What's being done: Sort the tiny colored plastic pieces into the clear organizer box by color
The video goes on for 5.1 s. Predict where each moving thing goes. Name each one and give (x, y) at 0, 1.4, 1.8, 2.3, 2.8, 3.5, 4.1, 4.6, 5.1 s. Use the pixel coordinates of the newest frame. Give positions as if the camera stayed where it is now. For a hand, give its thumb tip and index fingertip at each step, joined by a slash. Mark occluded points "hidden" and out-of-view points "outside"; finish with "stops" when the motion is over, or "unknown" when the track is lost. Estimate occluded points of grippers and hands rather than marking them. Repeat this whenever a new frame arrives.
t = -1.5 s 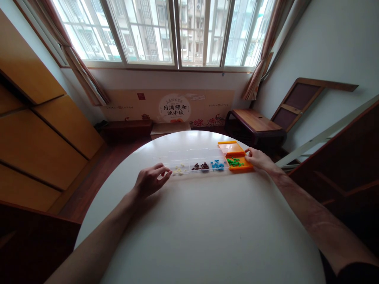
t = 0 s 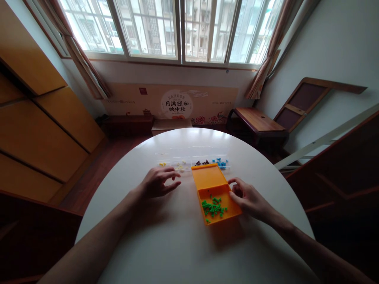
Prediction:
orange hinged box with green pieces and yellow label: (217, 203) (203, 196) (202, 197) (201, 196) (207, 199) (251, 163) (238, 159) stops
left hand: (179, 181)/(180, 179) (185, 181)/(184, 182) (184, 185)/(185, 185) (184, 197)/(188, 185) (183, 186)/(182, 184) stops
right hand: (229, 193)/(227, 187) (213, 185)/(213, 176) (221, 186)/(215, 183) (208, 215)/(203, 186) (216, 218)/(206, 184) (248, 169)/(258, 155) (233, 166)/(243, 155) (234, 166)/(243, 154) (226, 154)/(223, 148)

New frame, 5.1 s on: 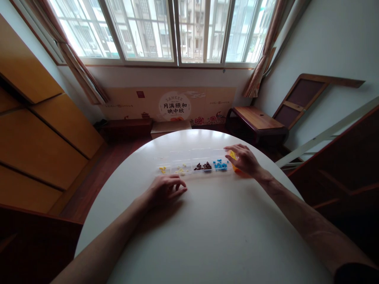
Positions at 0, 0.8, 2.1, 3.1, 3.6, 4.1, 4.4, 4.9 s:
small clear box with blue pieces: (220, 166) (208, 196) (204, 190) (245, 156) stops
left hand: (184, 189)/(184, 190) (195, 209)/(196, 184) (193, 199)/(195, 181) (190, 190)/(194, 184) (188, 189)/(193, 184) (187, 185)/(190, 183) (186, 183)/(189, 179) (187, 184)/(192, 173)
right hand: (228, 155)/(225, 150) (219, 187)/(213, 186) (215, 200)/(208, 190) (241, 161)/(249, 151) (241, 160)/(250, 149) (235, 163)/(238, 153) (210, 170)/(211, 148) (206, 176)/(203, 167)

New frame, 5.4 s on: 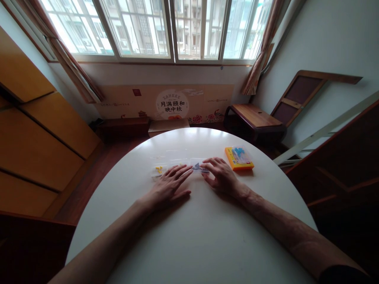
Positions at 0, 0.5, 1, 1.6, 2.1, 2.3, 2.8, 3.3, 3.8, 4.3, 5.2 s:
small clear box with dark brown pieces: (200, 166) (200, 167) (205, 170) (212, 166) (221, 159) stops
left hand: (189, 192)/(194, 170) (189, 191)/(194, 170) (177, 173)/(177, 160) (182, 182)/(187, 173) stops
right hand: (204, 174)/(200, 169) (204, 173)/(202, 170) (207, 175)/(206, 164) (216, 176)/(207, 169) (223, 166)/(218, 159) (224, 165)/(219, 159) (240, 152)/(240, 144) (235, 155)/(238, 146) (228, 163)/(224, 157) (230, 162)/(226, 157) (236, 161)/(235, 145)

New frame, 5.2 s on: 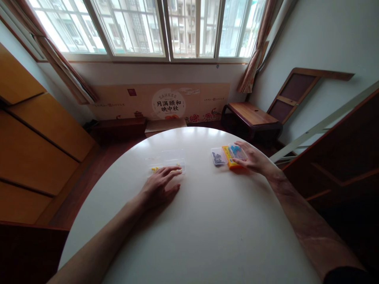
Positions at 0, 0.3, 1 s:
left hand: (177, 184)/(182, 174) (177, 183)/(182, 173) (175, 173)/(172, 154)
right hand: (234, 159)/(233, 143) (233, 154)/(233, 142) (207, 187)/(201, 185)

